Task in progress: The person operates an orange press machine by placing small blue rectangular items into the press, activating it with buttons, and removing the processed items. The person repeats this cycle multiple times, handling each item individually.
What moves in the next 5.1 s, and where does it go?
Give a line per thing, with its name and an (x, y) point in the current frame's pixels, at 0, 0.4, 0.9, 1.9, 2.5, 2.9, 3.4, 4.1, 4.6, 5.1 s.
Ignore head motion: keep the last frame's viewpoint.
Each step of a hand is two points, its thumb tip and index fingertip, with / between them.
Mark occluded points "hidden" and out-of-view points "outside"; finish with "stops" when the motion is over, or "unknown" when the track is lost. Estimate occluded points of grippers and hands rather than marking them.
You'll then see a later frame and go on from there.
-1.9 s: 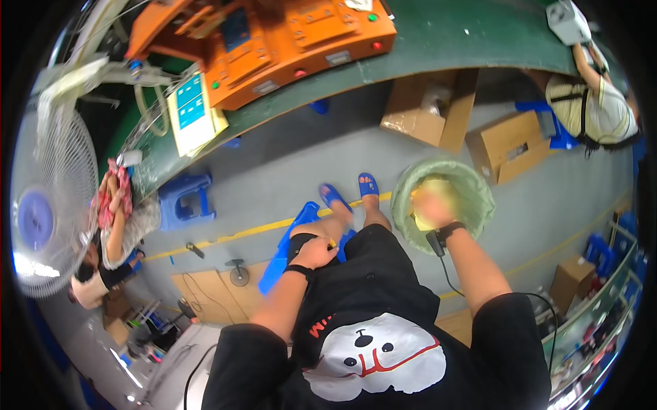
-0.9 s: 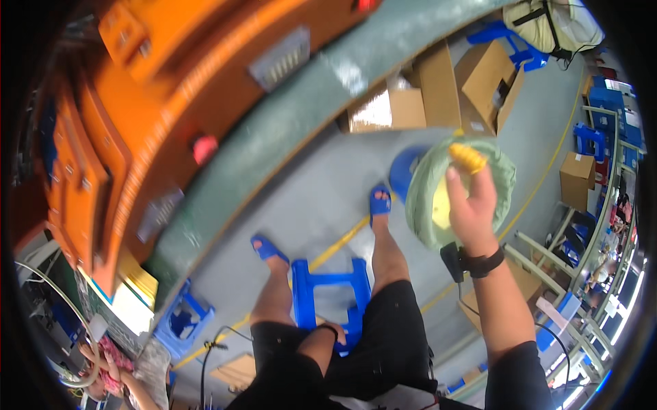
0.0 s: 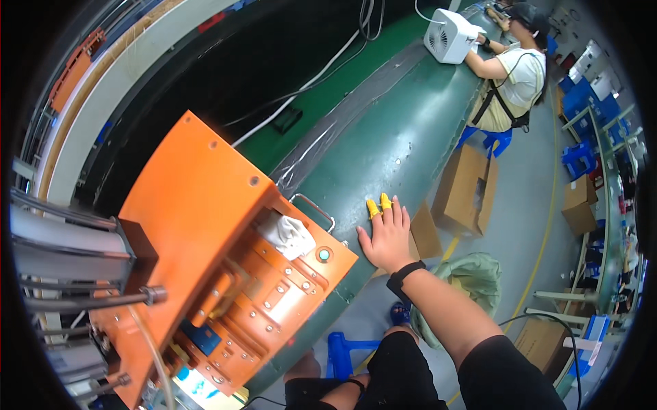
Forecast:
blue plastic stool: (349, 357) (338, 339) (327, 339) (322, 344) stops
black plastic frame: hidden hidden hidden hidden (349, 318) (223, 299) (219, 307) (228, 310) stops
left hand: (377, 375)/(374, 372) (364, 358)/(360, 353) (329, 321)/(320, 313) (320, 389)/(314, 380) (309, 388)/(301, 381) (309, 393)/(302, 384) (296, 399)/(290, 390) (226, 386)/(210, 380) (228, 377)/(212, 372) (229, 379)/(214, 373)
right hand: (362, 227)/(374, 202) (362, 232)/(374, 207) (358, 217)/(371, 195) (300, 139)/(293, 128) (399, 403)/(393, 395) (251, 371)/(242, 372) (243, 384)/(210, 372) (303, 398)/(297, 389) (272, 405)/(260, 399) (270, 401)/(258, 396)

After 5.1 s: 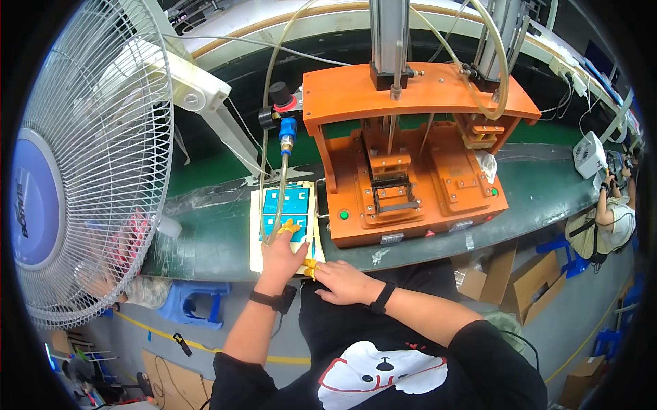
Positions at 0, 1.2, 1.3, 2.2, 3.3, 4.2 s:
black plastic frame: (390, 188) (379, 182) (380, 181) (516, 185) hidden hidden
blue rectangular film: (284, 228) (267, 311) (309, 311) (372, 171) (391, 169) (391, 169)
left hand: (306, 246)/(296, 231) (236, 287)/(240, 289) (280, 285)/(283, 286) (349, 152)/(347, 138) (364, 254)/(359, 238) (320, 297)/(320, 302)
right hand: (321, 293)/(318, 279) (402, 219)/(403, 204) (404, 211)/(405, 205) (538, 209)/(532, 205) (492, 209)/(493, 202) (491, 219)/(497, 216)

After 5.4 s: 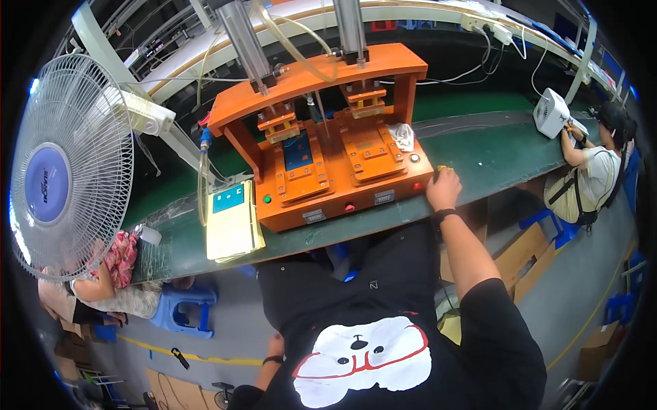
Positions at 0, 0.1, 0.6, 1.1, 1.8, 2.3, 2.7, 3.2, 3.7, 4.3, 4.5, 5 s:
black smartphone: outside outside outside outside outside outside outside outside (373, 4) outside stops
left hand: (280, 334)/(281, 336) (283, 341)/(285, 341) (283, 327)/(283, 324) (285, 279)/(285, 277) (282, 274)/(282, 274) (286, 278)/(286, 279) (285, 277)/(285, 279) (283, 278)/(284, 281) (276, 286)/(277, 289) (268, 294)/(268, 294) (261, 272)/(265, 267) (279, 205)/(272, 190)
right hand: (431, 178)/(441, 171) (432, 178)/(442, 171) (430, 180)/(440, 171) (438, 28)/(445, 16) outside outside outside outside outside (474, 146)/(472, 140) (445, 177)/(446, 170) (439, 170)/(435, 163)

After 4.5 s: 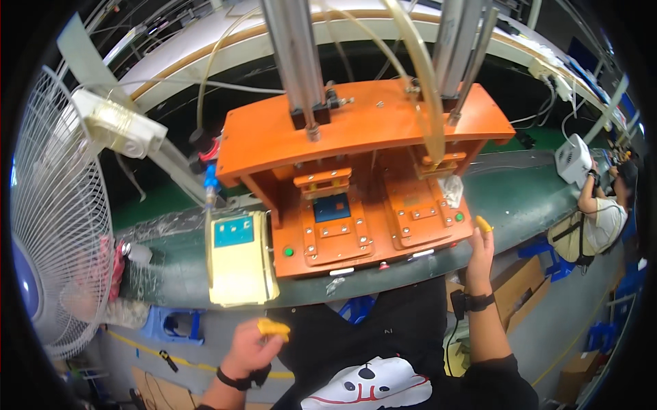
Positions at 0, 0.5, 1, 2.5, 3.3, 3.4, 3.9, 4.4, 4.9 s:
left hand: (281, 337)/(286, 331) (298, 256)/(290, 239) (278, 262)/(277, 247) (284, 261)/(286, 252) (275, 258)/(273, 254) (275, 260)/(271, 252) (273, 263)/(270, 256) (280, 260)/(276, 256) (287, 256)/(280, 246)
right hand: (478, 231)/(477, 220) (471, 219)/(466, 209) (475, 225)/(468, 213) (477, 226)/(469, 214) (463, 225)/(460, 214) (461, 221)/(457, 214) (486, 156)/(484, 147) (499, 158)/(496, 150) (479, 310)/(465, 300)

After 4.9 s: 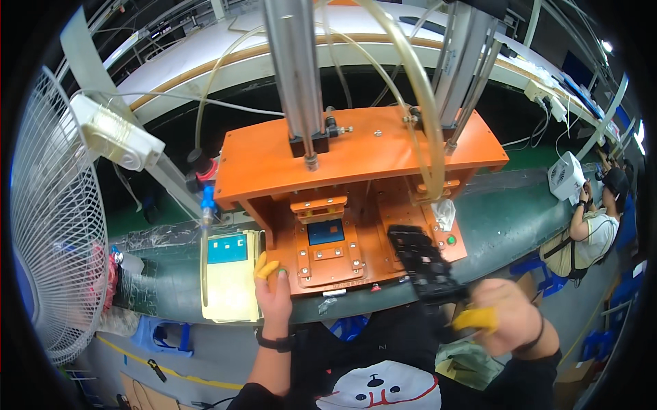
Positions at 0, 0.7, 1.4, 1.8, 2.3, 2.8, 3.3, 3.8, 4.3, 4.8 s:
black plastic frame: (429, 275) (323, 236) (322, 236) (328, 237) stops
blue rectangular film: (227, 249) (227, 249) (227, 249) (227, 249) (227, 249) (227, 249) (254, 307) (305, 315) (333, 311) (356, 329)
yellow backing sheet: (229, 279) (229, 279) (229, 279) (229, 279) (229, 279) (225, 275) (266, 325) (312, 327) (379, 320) (470, 389)
left hand: (282, 274)/(276, 263) (285, 273)/(279, 262) (279, 275)/(281, 262) (298, 289)/(288, 270) (264, 308)/(244, 294) (232, 303)/(230, 301) (303, 358)/(296, 348) (316, 336)/(308, 323) (303, 316)/(306, 311) (335, 332)/(336, 323)
right hand: (470, 332)/(457, 323) (333, 274)/(327, 257) (332, 287)/(325, 253) (331, 353)/(331, 343) (327, 347)/(331, 338) (315, 342)/(318, 333) (286, 325)/(279, 321) (337, 342)/(345, 340) (400, 335)/(399, 327) (465, 400)/(461, 400)

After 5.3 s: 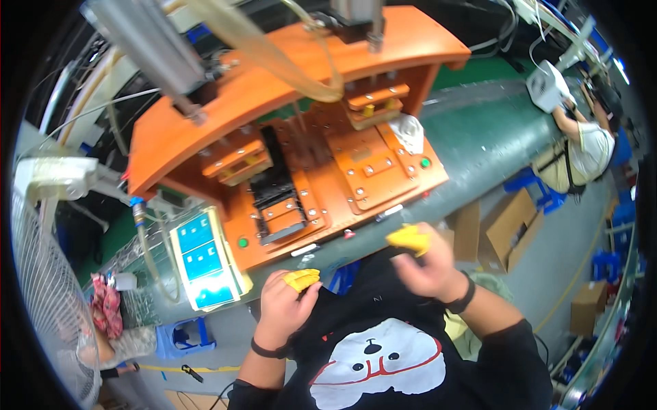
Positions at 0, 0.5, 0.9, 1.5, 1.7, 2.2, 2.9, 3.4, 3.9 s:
black plastic frame: (275, 193) (272, 197) (483, 159) (434, 102) hidden hidden hidden hidden hidden
blue rectangular film: (310, 283) (278, 276) (284, 214) (271, 190) (276, 198) (269, 186) stops
left hand: (319, 287)/(314, 278) (252, 273)/(247, 263) (253, 187)/(247, 175) (245, 160)/(237, 149) (248, 157)/(240, 147) (252, 174)/(244, 164) (236, 249)/(221, 237) (237, 254)/(233, 236) (241, 251)/(237, 233)
right hand: (393, 260)/(391, 240) (310, 213)/(308, 209) (540, 176)/(532, 167) (444, 106)/(437, 108) (403, 97)/(399, 97) (433, 158)/(438, 148) (440, 162)/(431, 150) (446, 163)/(433, 146) (447, 160)/(434, 145)

